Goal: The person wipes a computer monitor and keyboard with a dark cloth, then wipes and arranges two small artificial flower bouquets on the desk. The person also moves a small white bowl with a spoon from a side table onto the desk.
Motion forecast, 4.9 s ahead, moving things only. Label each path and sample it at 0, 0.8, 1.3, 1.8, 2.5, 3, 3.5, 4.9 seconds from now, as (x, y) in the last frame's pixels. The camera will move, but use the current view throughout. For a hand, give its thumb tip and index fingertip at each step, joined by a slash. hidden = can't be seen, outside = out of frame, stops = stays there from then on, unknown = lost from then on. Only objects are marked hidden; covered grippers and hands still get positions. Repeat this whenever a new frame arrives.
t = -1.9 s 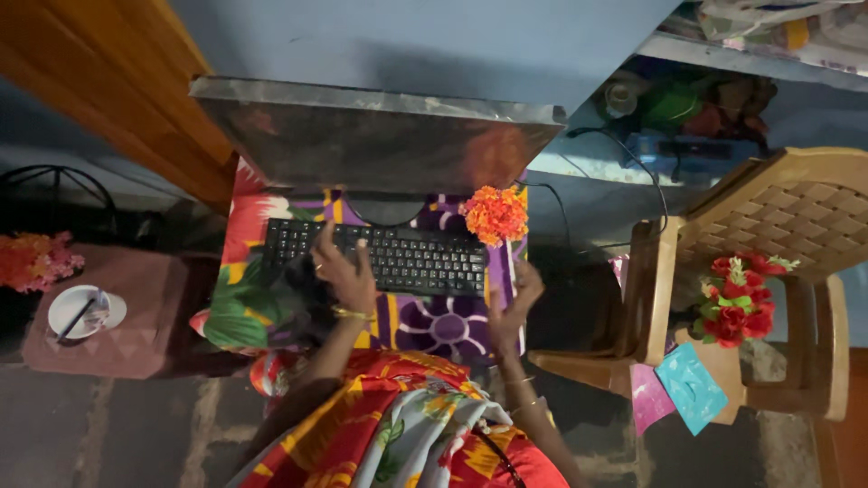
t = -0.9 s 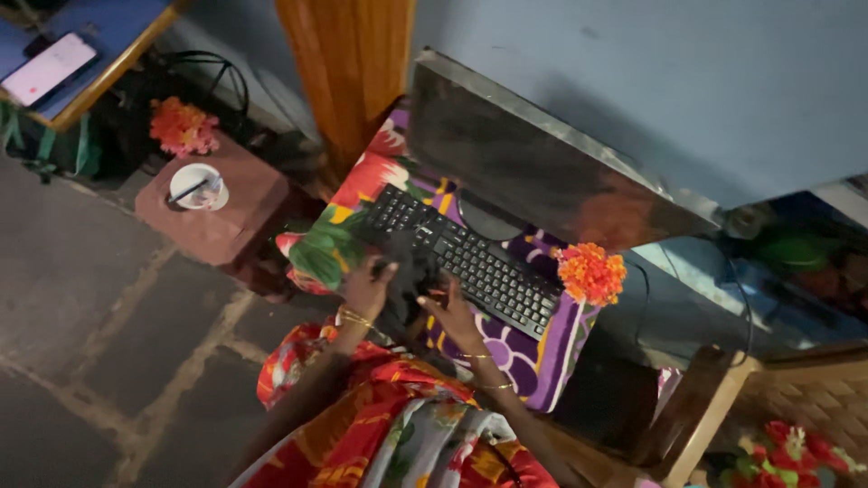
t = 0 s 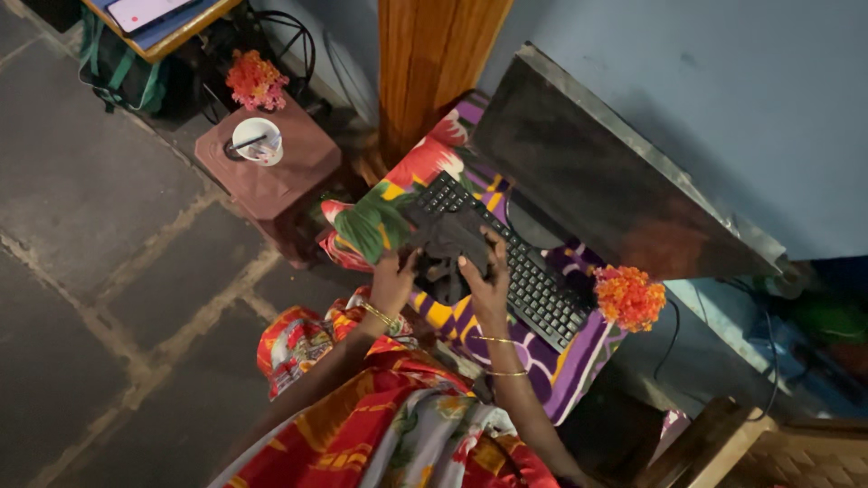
dark cleaning cloth: (449, 252) (431, 250) (430, 257) (433, 270) (437, 269) (434, 255) (515, 292) (635, 450)
pink and orange potted bouquet: (256, 81) (256, 81) (256, 81) (248, 88) (253, 80) (284, 58) (475, 248) (557, 381)
left hand: (416, 253)/(413, 251) (348, 191)/(356, 182) (284, 118)/(287, 121) (241, 65)/(236, 54) (243, 41)/(234, 37) (255, 18)/(256, 13) (465, 229)/(476, 230) (519, 437)/(573, 349)
right hand: (462, 261)/(473, 240) (413, 257)/(441, 243) (409, 253)/(433, 256) (411, 264)/(434, 270) (411, 262)/(438, 265) (419, 259)/(440, 255) (515, 314)/(552, 291) (614, 432)/(644, 427)

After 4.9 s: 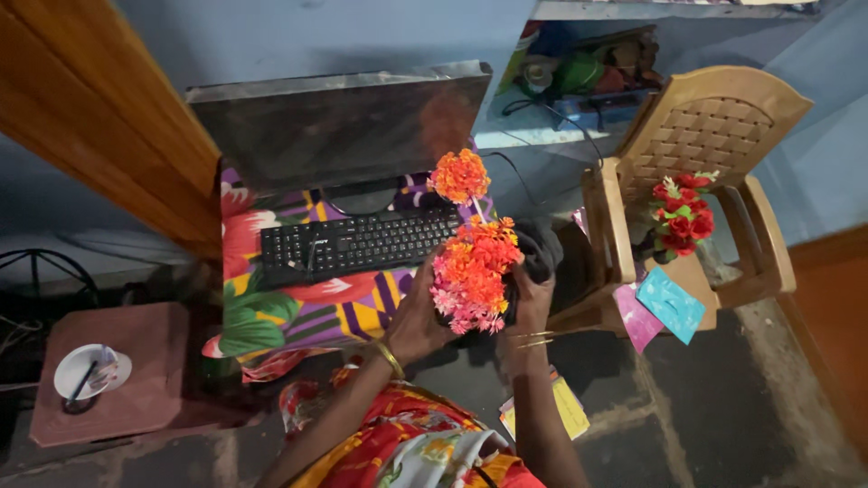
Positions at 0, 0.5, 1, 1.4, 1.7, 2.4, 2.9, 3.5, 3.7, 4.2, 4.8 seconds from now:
dark cleaning cloth: (533, 258) (522, 262) (516, 288) (530, 286) (547, 289) (479, 285) (492, 281) (458, 305) (457, 297) (514, 280) (465, 331)
pink and orange potted bouquet: (475, 275) (465, 276) (467, 281) (470, 283) (474, 278) (454, 258) (456, 263) (430, 254) (449, 253) (450, 279) (437, 256)
left hand: (475, 329)/(442, 247) (460, 320)/(435, 249) (461, 319)/(437, 251) (465, 324)/(437, 253) (464, 327)/(438, 254) (443, 317)/(430, 250) (450, 306)/(427, 244) (433, 301)/(393, 240) (444, 321)/(412, 253) (447, 319)/(411, 257) (445, 308)/(413, 253)
right hand: (514, 262)/(525, 241) (501, 293)/(525, 244) (498, 281)/(512, 258) (516, 279)/(531, 262) (590, 261)/(585, 253) (469, 294)/(470, 275) (480, 295)/(489, 267) (437, 332)/(435, 311) (442, 305)/(444, 283) (510, 248)/(522, 228) (467, 303)/(470, 281)

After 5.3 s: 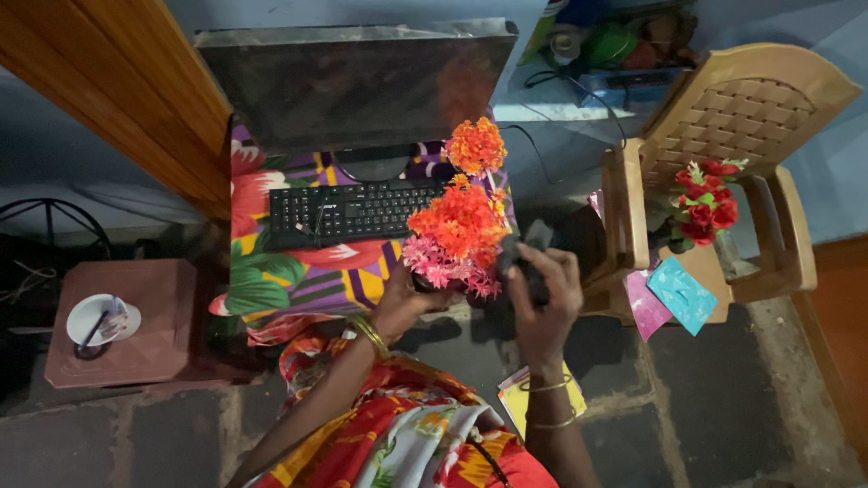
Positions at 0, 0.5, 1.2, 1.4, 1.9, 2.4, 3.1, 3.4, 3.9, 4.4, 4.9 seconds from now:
dark cleaning cloth: (519, 274) (460, 313) (511, 275) (478, 294) (517, 284) (485, 328) (541, 290) (550, 301) (577, 296) (545, 286) (564, 291)
pink and orange potted bouquet: (456, 237) (434, 223) (459, 248) (432, 234) (442, 245) (437, 254) (469, 294) (482, 296) (487, 297) (486, 285) (501, 288)
left hand: (453, 299)/(445, 255) (436, 284)/(432, 247) (431, 304)/(447, 282) (404, 291)/(430, 259) (391, 298)/(422, 267) (388, 276)/(418, 262) (417, 339)/(453, 285) (432, 341)/(464, 281) (445, 347)/(461, 268) (442, 338)/(473, 255) (453, 335)/(491, 269)
right hand: (506, 266)/(520, 245) (460, 308)/(463, 286) (504, 276)/(512, 255) (478, 295)/(482, 269) (528, 271)/(535, 253) (491, 303)/(495, 282) (515, 302)/(529, 262) (527, 294)/(532, 280) (605, 274)/(616, 256) (529, 286)/(545, 268) (554, 279)/(568, 269)

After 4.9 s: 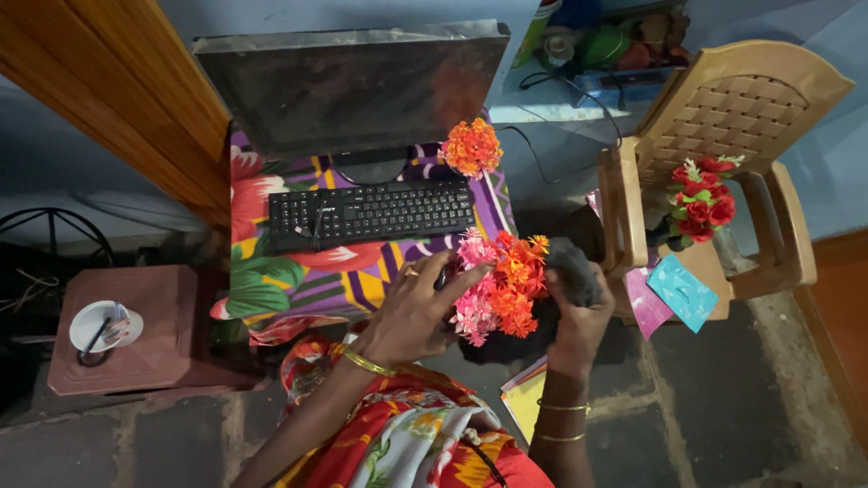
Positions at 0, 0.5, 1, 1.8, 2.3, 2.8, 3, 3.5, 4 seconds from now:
dark cleaning cloth: (559, 287) (540, 274) (537, 291) (493, 275) (551, 276) (511, 268) (535, 285) (501, 254) (528, 284)
pink and orange potted bouquet: (496, 285) (484, 284) (486, 291) (476, 318) (482, 290) (464, 277) (465, 267) (454, 254) (467, 268)
left hand: (450, 332)/(487, 265) (450, 327)/(491, 275) (447, 334)/(463, 252) (443, 326)/(472, 266) (442, 335)/(453, 246) (458, 328)/(435, 232) (450, 314)/(424, 222) (463, 322)/(427, 219) (454, 322)/(423, 231)
right hand: (549, 275)/(563, 265) (501, 306)/(541, 244) (517, 290)/(544, 287) (487, 299)/(490, 270) (545, 271)/(564, 254) (493, 284)/(505, 274) (540, 271)/(561, 272) (465, 306)/(482, 265) (516, 290)/(527, 282)

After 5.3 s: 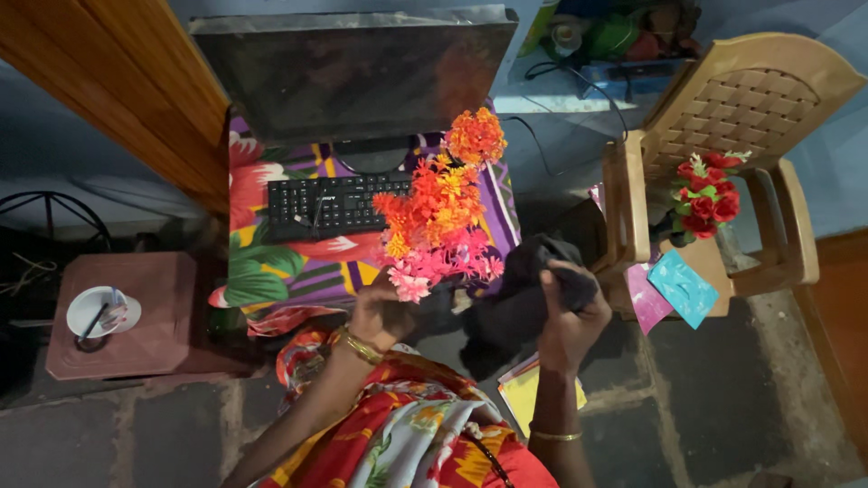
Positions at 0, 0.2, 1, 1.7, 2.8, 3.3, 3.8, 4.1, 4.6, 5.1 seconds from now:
dark cleaning cloth: (523, 298) (520, 291) (487, 282) (498, 289) (469, 332) (479, 335) (492, 306) (497, 285) (484, 292) (492, 299)
pink and orange potted bouquet: (434, 230) (446, 237) (447, 206) (484, 201) (523, 251) (527, 251) (470, 215) (471, 208) (475, 210) (476, 221)
left hand: (398, 294)/(412, 261) (405, 294)/(427, 266) (435, 274)/(429, 235) (468, 277)/(458, 241) (492, 317)/(465, 210) (498, 298)/(476, 235) (487, 277)/(466, 241) (463, 276)/(467, 260) (474, 280)/(475, 262) (483, 296)/(477, 260)
right hand: (544, 271)/(556, 263) (526, 312)/(560, 274) (453, 335)/(453, 305) (458, 300)/(464, 295) (504, 284)/(491, 269) (509, 278)/(493, 266) (531, 273)/(520, 270) (500, 292)/(510, 274) (485, 300)/(478, 289) (515, 270)/(515, 255)

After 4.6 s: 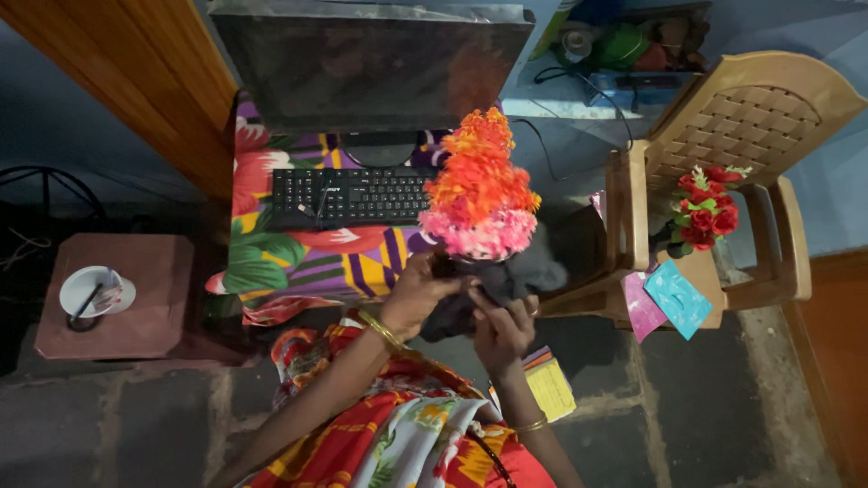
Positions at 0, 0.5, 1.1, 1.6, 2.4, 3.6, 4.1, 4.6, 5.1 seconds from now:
dark cleaning cloth: (481, 294) (489, 303) (447, 337) (479, 332) (516, 327) (530, 300) (537, 300) (531, 308) (522, 305)
pink and orange potted bouquet: (477, 211) (478, 223) (515, 279) (490, 273) (476, 266) (458, 268) (466, 272) (449, 280) (444, 279)
left hand: (472, 282)/(474, 264) (480, 298)/(476, 262) (472, 299)/(481, 264) (423, 286)/(442, 240) (408, 278)/(427, 243) (418, 291)/(414, 238) (432, 294)/(421, 243) (440, 302)/(413, 248) (436, 304)/(428, 268)
right hand: (482, 303)/(476, 291) (514, 275)/(514, 260) (494, 299)/(490, 276) (528, 277)/(523, 274) (517, 293)/(539, 278) (491, 304)/(513, 285) (522, 303)/(527, 294) (494, 321)/(533, 268) (505, 305)/(512, 294)

